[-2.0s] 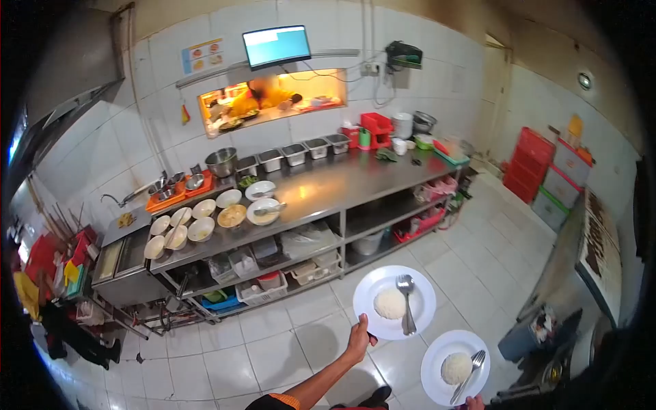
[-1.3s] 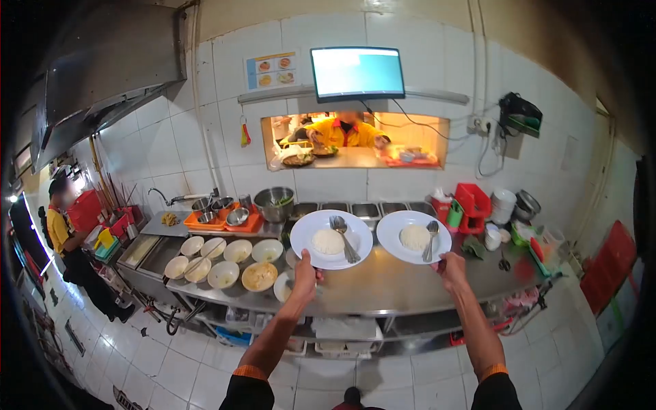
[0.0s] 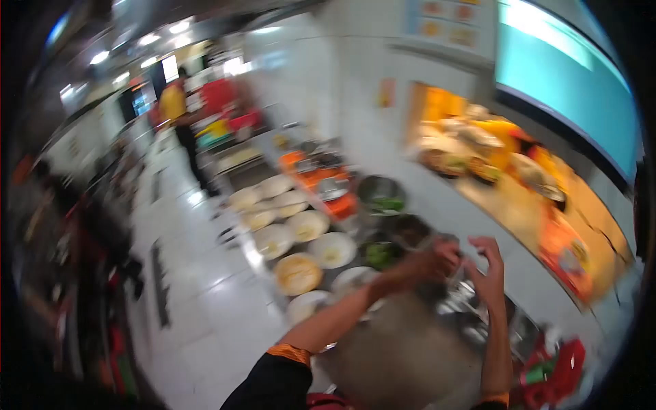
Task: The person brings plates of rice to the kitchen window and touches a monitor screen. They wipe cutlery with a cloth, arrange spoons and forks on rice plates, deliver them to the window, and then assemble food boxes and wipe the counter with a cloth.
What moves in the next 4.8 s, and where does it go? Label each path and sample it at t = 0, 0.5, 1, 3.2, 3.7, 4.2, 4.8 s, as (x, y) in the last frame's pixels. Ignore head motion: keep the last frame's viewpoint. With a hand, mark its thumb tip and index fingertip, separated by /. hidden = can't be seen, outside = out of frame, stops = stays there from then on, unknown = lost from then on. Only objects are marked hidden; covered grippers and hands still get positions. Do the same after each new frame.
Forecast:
left hand: (437, 249)/(456, 252) (156, 404)/(173, 395) unknown
right hand: (466, 258)/(474, 242) outside/(158, 408) unknown

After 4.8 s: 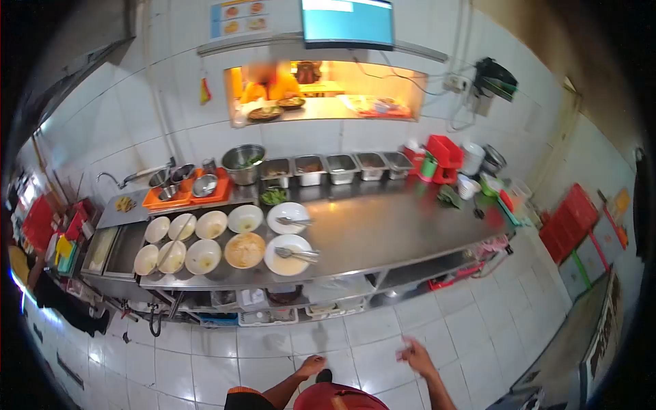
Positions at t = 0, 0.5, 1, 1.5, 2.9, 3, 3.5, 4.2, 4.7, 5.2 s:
left hand: (322, 359)/(324, 360) (257, 378)/(259, 379) (295, 387)/(299, 387) outside (423, 409)/(420, 409) outside outside unknown
right hand: (403, 351)/(402, 340) (305, 137)/(292, 122) (246, 146)/(245, 144) (241, 388)/(236, 396) outside outside outside unknown

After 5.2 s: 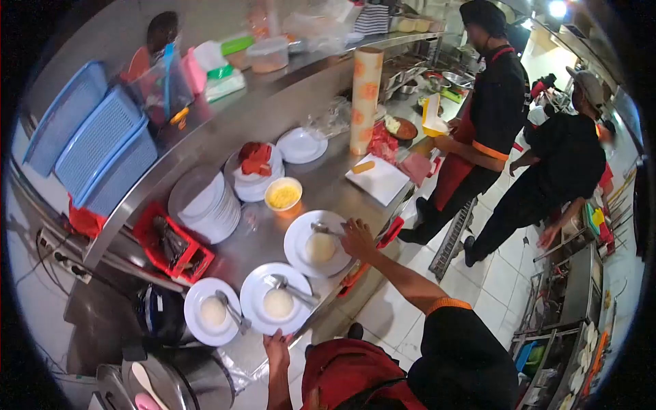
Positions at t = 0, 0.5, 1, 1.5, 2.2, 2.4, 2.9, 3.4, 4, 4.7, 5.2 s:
red cloth: (255, 158) (255, 158) (255, 158) (256, 157) (346, 182) (348, 181) (345, 185) (341, 175) (350, 163) (315, 143) (230, 204)
metal spoon and fork pair: (329, 231) (327, 230) (330, 207) (338, 183) (360, 187) (360, 186) (357, 183) (363, 174) (358, 185) (353, 198) (324, 221)
left hand: (280, 331)/(272, 321) (285, 336)/(291, 344) (275, 230)/(278, 231) (258, 164)/(245, 167) (341, 176)/(338, 173) (342, 184)/(340, 173) (341, 187)/(341, 177) (333, 172)/(332, 169) (351, 155)/(351, 164) (297, 137)/(306, 136) (203, 208)/(204, 204)
right hand: (347, 235)/(346, 226) (341, 239)/(342, 232) (341, 215)/(342, 218) (354, 191)/(351, 187) (360, 189)/(360, 188) (357, 190)/(359, 189) (358, 196)/(362, 196) (367, 190)/(372, 190) (374, 189)/(374, 180) (365, 209)/(367, 209) (338, 231)/(339, 226)

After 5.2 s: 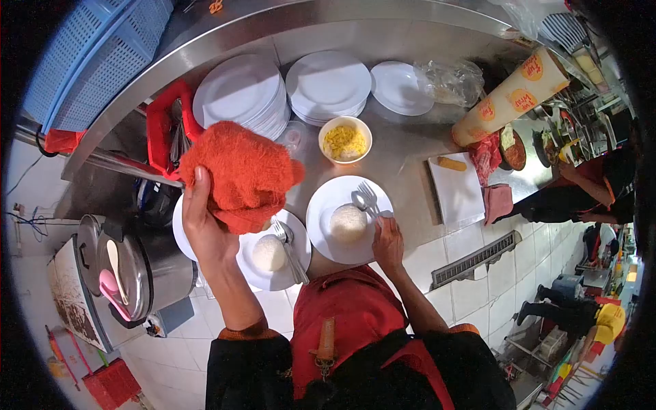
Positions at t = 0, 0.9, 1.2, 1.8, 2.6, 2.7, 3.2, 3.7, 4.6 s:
red cloth: (241, 176) (398, 202) (389, 187) (381, 188) (404, 223) (383, 206) (326, 71) (321, 74) (321, 74)
metal spoon and fork pair: (370, 204) (386, 177) (392, 167) (368, 171) (428, 192) (418, 194) (376, 203) (365, 214) (365, 214)
metal spoon: (292, 249) (292, 249) (292, 249) (292, 249) (292, 249) (292, 249) (292, 249) (292, 249) (279, 234)
left hand: (194, 171)/(207, 150) (350, 192)/(350, 178) (331, 193)/(333, 177) (331, 194)/(333, 180) (342, 195)/(339, 182) (353, 192)/(366, 185) (303, 76)/(285, 72) (211, 253)/(213, 252) (279, 266)/(285, 271)
right hand: (378, 225)/(382, 219) (399, 202)/(412, 190) (382, 194)/(398, 180) (367, 191)/(382, 178) (398, 219)/(409, 205) (381, 212)/(392, 192) (386, 222)/(387, 214) (318, 258)/(319, 253) (296, 253)/(295, 238)

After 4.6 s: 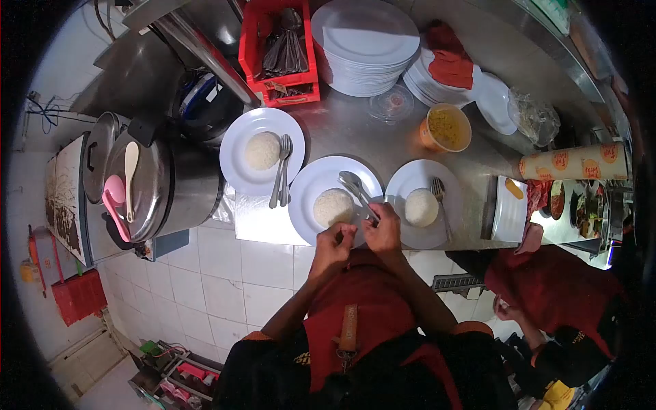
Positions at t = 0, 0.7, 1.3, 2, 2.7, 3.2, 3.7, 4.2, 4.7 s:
red cloth: (449, 58) (449, 58) (449, 59) (430, 94) (436, 131) (428, 114) (419, 139) (403, 148) (437, 90)
metal spoon: (359, 193) (396, 161) (417, 107) hidden hidden (430, 148) (437, 77) (422, 63) hidden
metal fork: (355, 203) (350, 174) (369, 113) (360, 76) (389, 97) (383, 83) (377, 67) (369, 50) hidden
left hand: (352, 227)/(354, 234) (357, 177)/(374, 179) (406, 117)/(412, 129) (397, 99)/(398, 94) (428, 131)/(422, 140) (418, 120)/(414, 116) (419, 74)/(412, 91) (421, 71)/(419, 84) (417, 105)/(412, 120)
right hand: (369, 218)/(374, 202) (403, 203)/(392, 208) (461, 63)/(472, 51) (454, 82)/(446, 79) (459, 111)/(454, 120) (455, 104)/(437, 109) (434, 111)/(418, 103) (420, 119)/(403, 108) (456, 107)/(433, 98)

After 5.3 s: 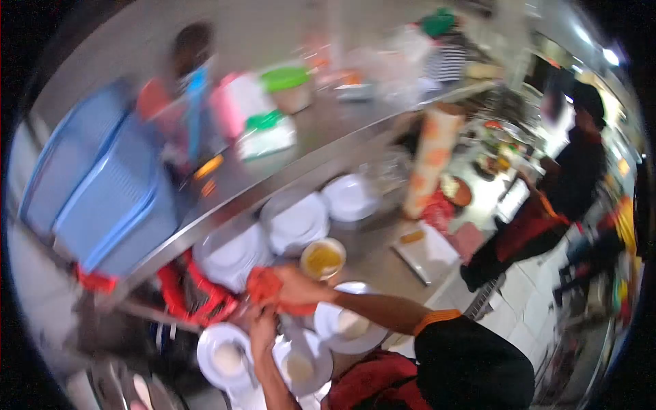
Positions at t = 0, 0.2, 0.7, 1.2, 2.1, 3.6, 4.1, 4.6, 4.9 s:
white plate of rice: (299, 362) (299, 362) (299, 362) (299, 362) (299, 362) (294, 362) (302, 371) (359, 395) outside
white plate of rice: (352, 319) (352, 319) (352, 319) (352, 319) (352, 319) (362, 311) (364, 308) (432, 382) outside
red cloth: (275, 289) (281, 286) (285, 223) stops
metal spoon and fork pair: (364, 306) (364, 306) (364, 306) (364, 306) (364, 306) (364, 306) (364, 306) (456, 402) outside
metal spoon: hidden hidden (253, 302) (259, 312) (289, 326) (307, 351) (315, 360) (377, 391) outside
metal fork: hidden hidden (229, 305) (240, 320) (230, 324) hidden hidden hidden hidden
left hand: (271, 304)/(276, 307) (268, 299)/(273, 306) (251, 300)/(260, 298) (256, 310)/(266, 323) (235, 323)/(243, 319) (295, 392)/(293, 387) (301, 398)/(294, 389) outside/(332, 407) outside
right hand: (265, 295)/(261, 283) (260, 281)/(256, 276) (265, 303)/(263, 288) (277, 325)/(277, 322) (310, 340)/(302, 330) (389, 306)/(389, 299) (398, 311)/(395, 311) (455, 405)/(456, 398) outside

